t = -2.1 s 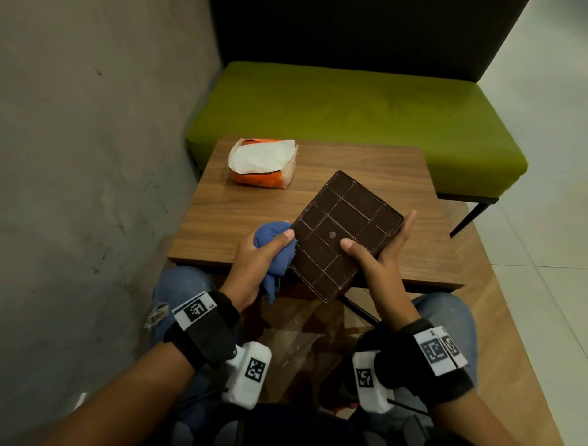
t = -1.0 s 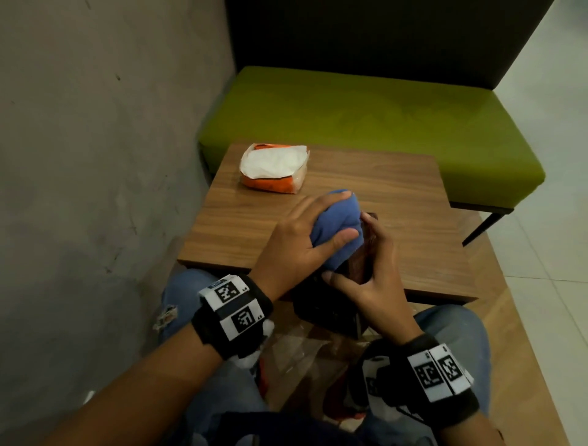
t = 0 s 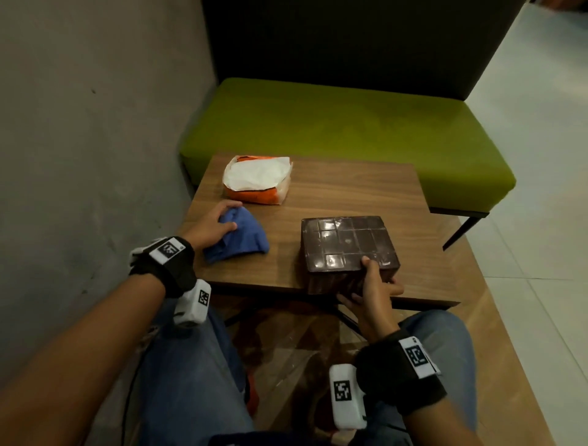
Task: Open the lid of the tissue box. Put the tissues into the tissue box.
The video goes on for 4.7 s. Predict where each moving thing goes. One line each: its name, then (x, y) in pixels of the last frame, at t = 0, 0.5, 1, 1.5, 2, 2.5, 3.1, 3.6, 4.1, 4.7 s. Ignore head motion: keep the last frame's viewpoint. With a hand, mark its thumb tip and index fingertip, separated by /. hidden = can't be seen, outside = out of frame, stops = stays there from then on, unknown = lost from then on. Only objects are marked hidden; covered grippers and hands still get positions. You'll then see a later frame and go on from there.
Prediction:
brown tissue box: (347, 267) (342, 263) (338, 267) (339, 268) (335, 268) (332, 268) (341, 265) (339, 250) (351, 233) (360, 232)
brown tissue box lid: (349, 243) (343, 243) (336, 244) (337, 245) (333, 246) (332, 246) (344, 216) (327, 162) (339, 197) (339, 198)
left hand: (233, 227)/(240, 206) (327, 284)/(331, 208) (318, 279)/(331, 216) (317, 281)/(330, 216) (314, 283)/(305, 207) (312, 285)/(310, 213) (298, 216)/(305, 188) (292, 174)/(290, 185) (313, 191)/(306, 200) (267, 185)/(267, 173)
right hand: (362, 257)/(386, 274) (334, 268)/(369, 212) (347, 283)/(339, 218) (350, 282)/(338, 222) (349, 282)/(338, 217) (343, 279)/(335, 221) (349, 240)/(344, 191) (350, 281)/(348, 280) (364, 268)/(360, 266) (365, 271)/(361, 265)

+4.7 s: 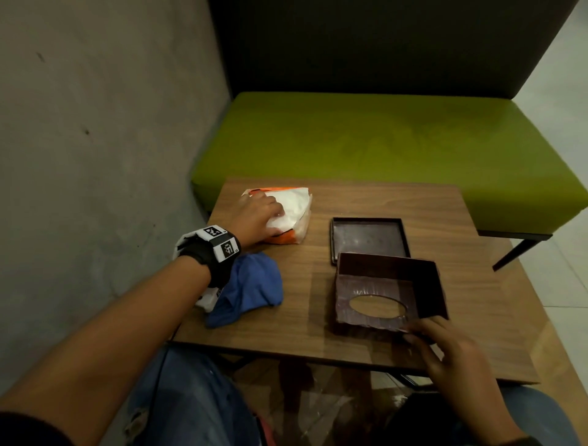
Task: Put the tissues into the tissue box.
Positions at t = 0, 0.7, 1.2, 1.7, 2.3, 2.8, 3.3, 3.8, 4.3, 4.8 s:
stack of white tissues: (282, 208) (287, 202) (266, 189) (243, 194) (336, 352) (336, 378) (336, 392) (356, 383) (372, 367) (361, 349)
left hand: (283, 226)/(282, 211) (281, 215)/(276, 212) (247, 172)/(244, 169) (217, 172)/(229, 172) (297, 314)/(314, 309) (324, 360)/(322, 328) (332, 360)/(324, 327) (344, 360)/(345, 330) (325, 332)/(330, 315) (313, 325)/(304, 294)
right hand: (407, 342)/(402, 337) (406, 345)/(401, 336) (396, 338)/(401, 305) (391, 330)/(395, 292) (353, 346)/(354, 309) (369, 355)/(379, 332) (354, 365)/(364, 344) (389, 360)/(356, 339) (385, 356)/(379, 326) (446, 334)/(403, 303)

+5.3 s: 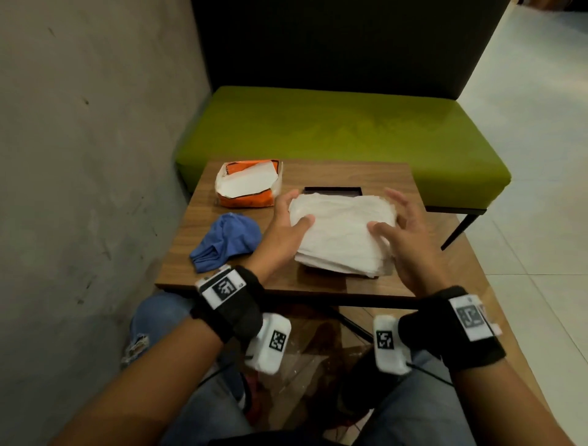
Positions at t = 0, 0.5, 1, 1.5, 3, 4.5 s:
stack of white tissues: (248, 180) (248, 180) (248, 180) (248, 180) (255, 178) (224, 160)
left hand: (309, 215)/(298, 191) (322, 216)/(324, 200) (333, 228)/(329, 214) (315, 237)/(314, 231) (256, 192)/(254, 184) (211, 149)/(210, 145)
right hand: (369, 224)/(383, 190) (368, 228)/(361, 213) (369, 232)/(355, 224) (366, 247)/(349, 240) (326, 247)/(315, 241) (324, 248)/(324, 235)

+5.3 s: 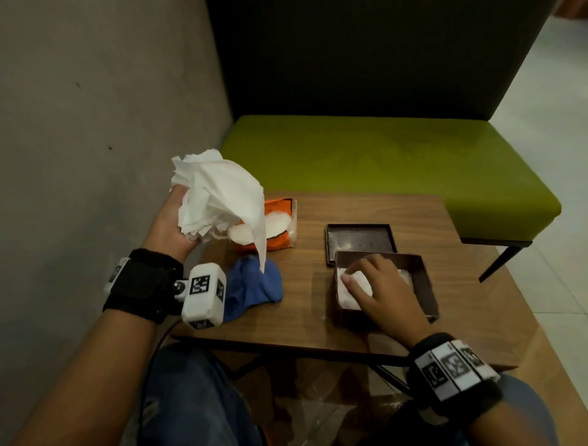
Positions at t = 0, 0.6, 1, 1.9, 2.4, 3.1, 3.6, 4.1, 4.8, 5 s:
stack of white tissues: (274, 258) (316, 337) (350, 367) (355, 365) (347, 369) (333, 369) (331, 369) (350, 348) (343, 336) (355, 355)
right hand: (342, 277)/(345, 276) (350, 305)/(337, 288) (378, 311)/(377, 298) (367, 334)/(387, 298) (343, 317)/(376, 279) (351, 345)/(375, 284) (365, 327)/(351, 317) (363, 363)/(352, 316) (368, 344)/(350, 326) (390, 321)/(353, 313)

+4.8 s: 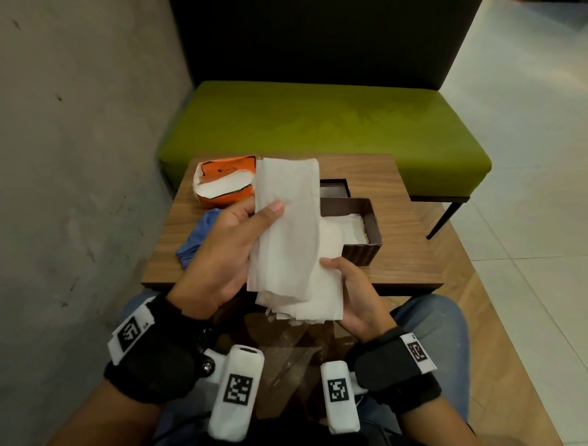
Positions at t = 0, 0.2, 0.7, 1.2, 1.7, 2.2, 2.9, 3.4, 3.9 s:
stack of white tissues: (294, 244) (307, 265) (307, 270) (308, 279) (306, 278) (314, 268) (316, 242) (307, 268) (338, 204)
left hand: (278, 204)/(289, 196) (306, 237)/(310, 227) (303, 246)/(290, 218) (292, 236)/(286, 217) (294, 241)/(288, 236) (284, 227)/(275, 225) (301, 254)/(298, 236) (288, 249)/(281, 234) (315, 198)/(301, 176)
right hand: (319, 261)/(306, 252) (338, 243)/(308, 241) (317, 248)/(308, 243) (309, 254)/(300, 247) (316, 250)/(307, 246) (322, 246)/(319, 238) (318, 233)/(321, 219) (327, 240)/(330, 221) (360, 211)/(368, 188)

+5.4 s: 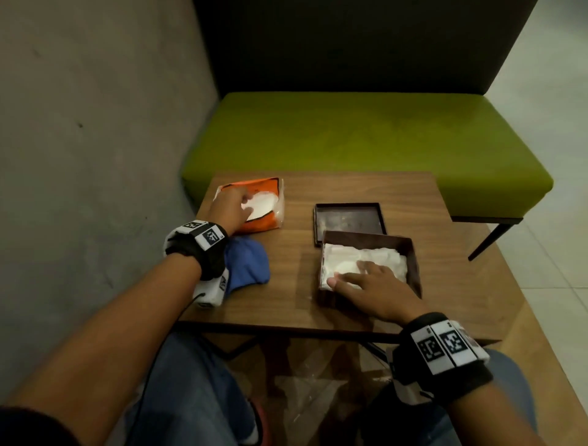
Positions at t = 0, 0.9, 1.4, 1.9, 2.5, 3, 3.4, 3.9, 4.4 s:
stack of white tissues: (257, 205) (257, 185) (262, 176) (262, 221) (317, 326) (314, 319) (304, 322) (333, 300) (338, 302)
left hand: (253, 210)/(252, 199) (251, 194)/(243, 189) (248, 175)/(249, 165) (254, 202)/(260, 197) (323, 291)/(321, 266) (334, 284)/(325, 259) (321, 295)/(322, 266) (291, 273)/(297, 258) (311, 281)/(308, 262)
right hand: (329, 281)/(333, 277) (330, 281)/(333, 273) (331, 282)/(335, 273) (328, 270)/(349, 240) (322, 265)/(307, 264) (314, 258)/(306, 252) (335, 269)/(344, 245) (357, 272)/(356, 251) (348, 286)/(355, 264)

